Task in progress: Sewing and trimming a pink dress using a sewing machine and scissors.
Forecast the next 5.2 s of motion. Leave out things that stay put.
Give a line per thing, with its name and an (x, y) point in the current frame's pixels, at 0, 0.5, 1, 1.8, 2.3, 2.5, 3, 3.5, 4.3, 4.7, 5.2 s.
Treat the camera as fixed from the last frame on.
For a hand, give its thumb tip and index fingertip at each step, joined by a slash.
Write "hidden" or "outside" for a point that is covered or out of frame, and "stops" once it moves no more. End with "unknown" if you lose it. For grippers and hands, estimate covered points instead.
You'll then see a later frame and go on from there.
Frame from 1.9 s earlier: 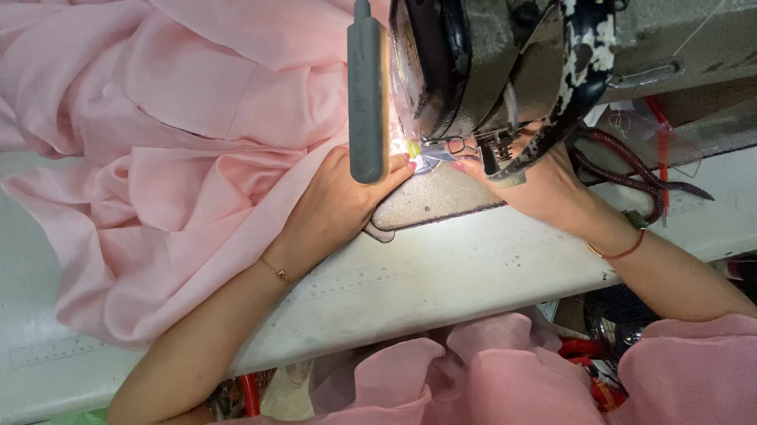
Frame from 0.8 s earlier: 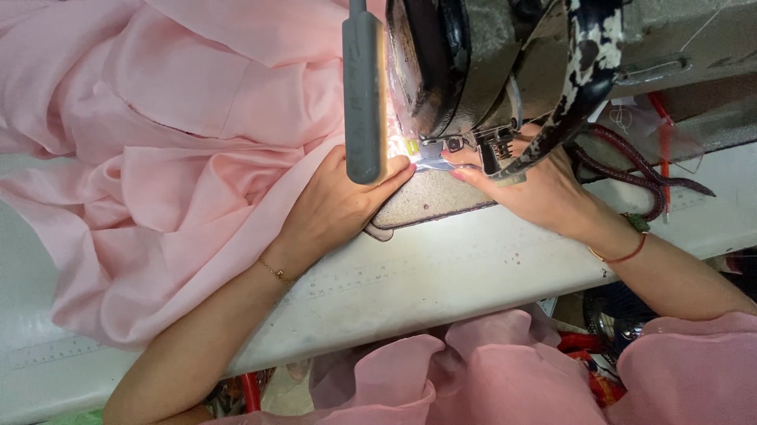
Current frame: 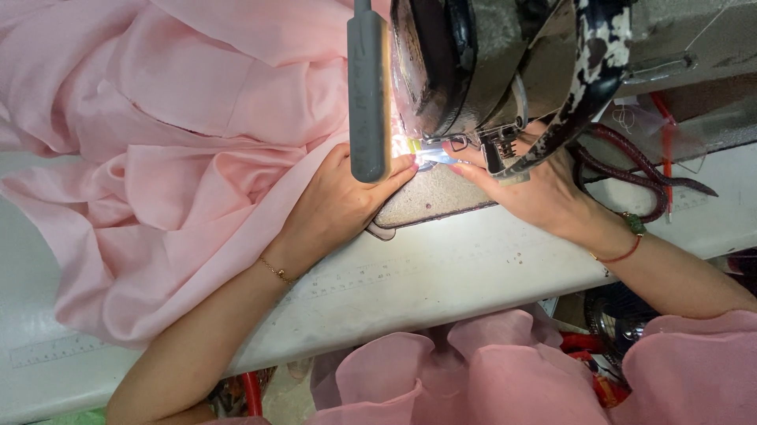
left hand: (384, 193)/(412, 169) (385, 192)/(415, 168) (387, 190)/(416, 169) (383, 193)/(412, 169) (385, 186)/(414, 159) (385, 187)/(415, 162) (381, 193)/(413, 170) (380, 183)/(417, 164) (387, 183)/(412, 162) (390, 181)/(413, 160) (382, 178)/(411, 161)

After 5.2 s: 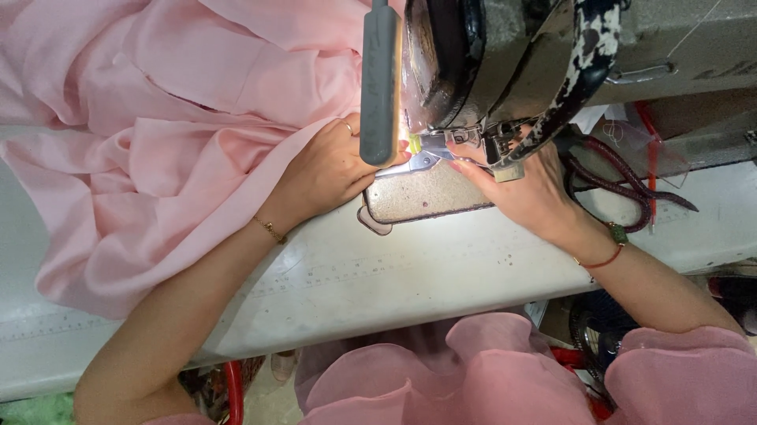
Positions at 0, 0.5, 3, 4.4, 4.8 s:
pink dress: (196, 120) (199, 118) (181, 123) (208, 138) (211, 138)
small metal thread snips: hidden hidden (498, 166) (442, 176) (451, 162)
left hand: (383, 171)/(412, 157) (384, 168)/(411, 154) (347, 134)/(348, 124) (398, 188)/(417, 163) (377, 157)/(392, 142)
right hand: (456, 165)/(455, 149) (467, 164)/(471, 143) (693, 181)/(701, 166) (434, 186)/(451, 179) (421, 184)/(423, 153)

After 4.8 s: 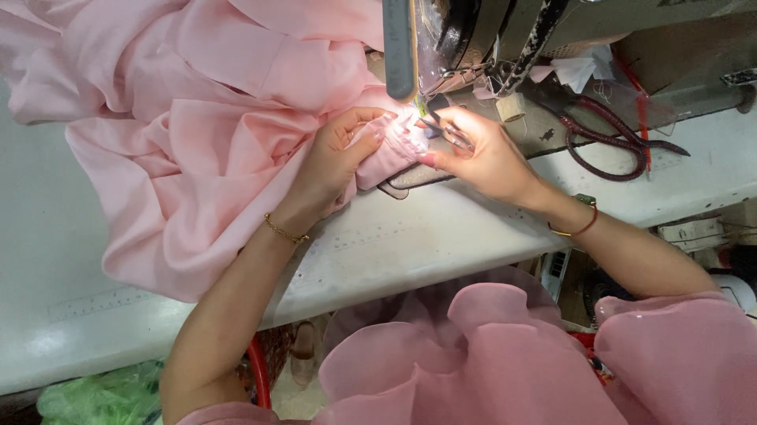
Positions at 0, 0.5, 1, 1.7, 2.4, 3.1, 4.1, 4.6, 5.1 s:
pink dress: (225, 116) (224, 116) (226, 117) (218, 129) (218, 122) (218, 120) (225, 120) (231, 118) (226, 127)
small metal thread snips: (450, 133) (447, 125) (449, 122) (445, 149) (445, 140) (459, 134) (510, 128) (549, 135) (549, 135)
left hand: (379, 135)/(393, 120) (376, 152)/(378, 123) (390, 134)/(383, 153) (413, 290)/(430, 251) (414, 145)/(411, 133) (419, 132)/(402, 141) (427, 236)/(414, 179) (370, 168)/(381, 166) (401, 153)/(407, 138)
right hand: (423, 156)/(423, 128) (421, 138)/(422, 143) (429, 132)/(421, 135) (436, 158)/(425, 121) (440, 146)/(441, 132) (457, 148)/(459, 142) (492, 141)/(516, 135) (431, 184)/(439, 163) (440, 175)/(456, 170)

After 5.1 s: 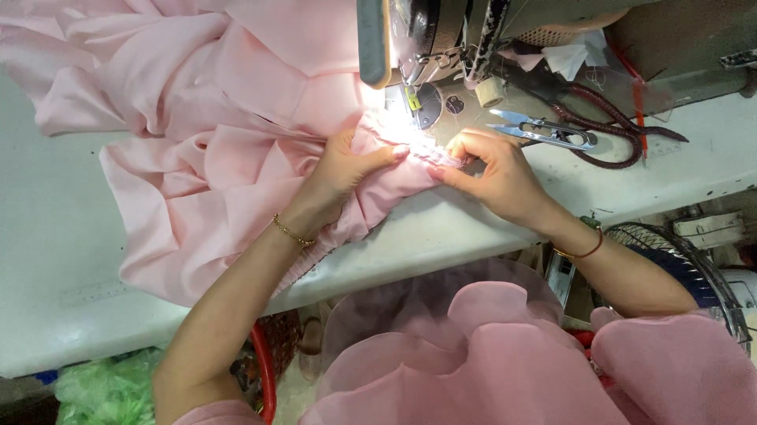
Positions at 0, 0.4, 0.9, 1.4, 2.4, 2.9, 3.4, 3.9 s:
pink dress: (227, 130) (224, 134) (236, 125) (240, 122) (228, 123) (226, 122) stops
small metal thread snips: (542, 130) (542, 130) (540, 143) (494, 163) stops
large scissors with dark red handles: (583, 113) (576, 110) (583, 104) (575, 105) (597, 219) (555, 206) (542, 207) (539, 206)
left hand: (399, 153)/(405, 138) (400, 156)/(405, 141) (405, 157)/(405, 133) (401, 151)/(404, 135) (404, 156)/(413, 151) (405, 156)/(413, 152) (400, 152)/(409, 144) (401, 152)/(409, 145)
right hand: (438, 174)/(454, 169) (578, 134)/(584, 100) (539, 167)/(554, 147) (579, 140)/(593, 103) (594, 255)/(606, 210) (557, 236)/(531, 192) (545, 236)/(524, 197) (541, 239)/(526, 198)

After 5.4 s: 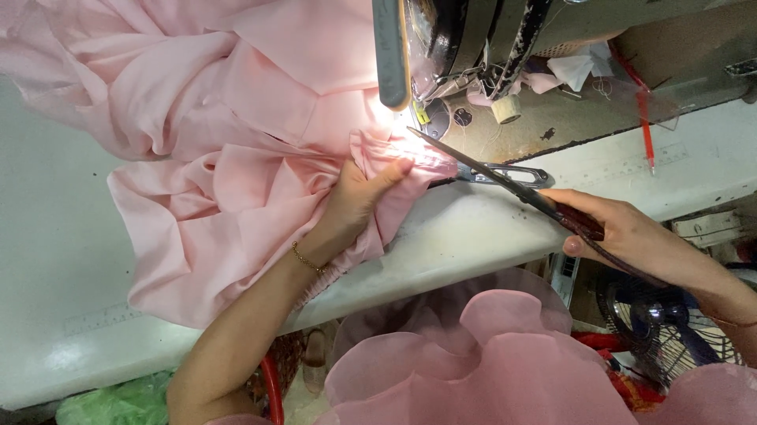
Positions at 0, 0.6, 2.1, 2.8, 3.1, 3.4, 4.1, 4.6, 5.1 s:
large scissors with dark red handles: (550, 208) (561, 189) (555, 194) (559, 195) (560, 195) (562, 197) (552, 198) (551, 200) (572, 186)
left hand: (403, 168)/(410, 156) (390, 162)/(391, 140) (391, 155)/(397, 136) (392, 158)/(399, 144) (392, 157)/(402, 148) (393, 158)/(404, 149) (399, 165)/(409, 161) (398, 166)/(408, 157) (384, 151)/(399, 146)
right hand: (551, 245)/(539, 197) (563, 241)/(558, 170) (579, 232)/(548, 182) (580, 231)/(549, 187) (580, 230)/(549, 191) (584, 234)/(547, 186) (581, 235)/(539, 188) (577, 234)/(542, 194) (585, 228)/(566, 174)

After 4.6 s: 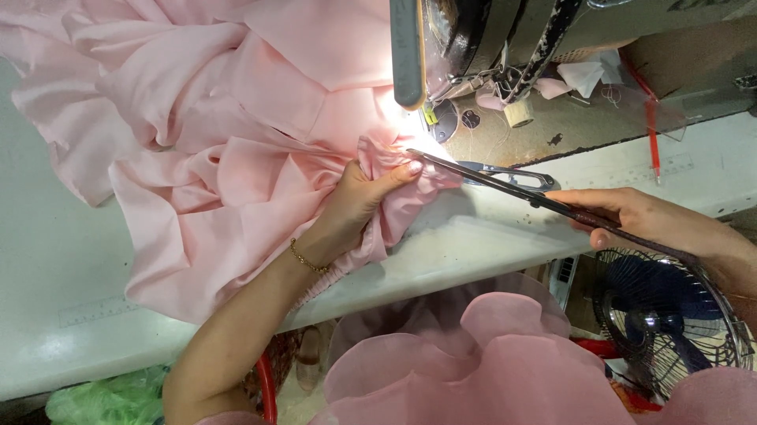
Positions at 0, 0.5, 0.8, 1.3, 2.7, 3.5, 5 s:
pink dress: (240, 141) (242, 142) (252, 144) (242, 148) (196, 158) (202, 174) (211, 163)
large scissors with dark red handles: (559, 209) (581, 196) (605, 169) (563, 117) (580, 139) stops
left hand: (411, 168)/(421, 160) (396, 153)/(411, 149) (451, 315)/(463, 247) (436, 280)/(447, 228) (357, 193)/(326, 173) (379, 167)/(369, 152) (387, 168)/(387, 152)
right hand: (585, 244)/(549, 204) (592, 239)/(574, 185) (605, 217)/(612, 163) (572, 149)/(577, 97) (365, 154)/(377, 114) (431, 159)/(425, 132) (435, 159)/(425, 144)

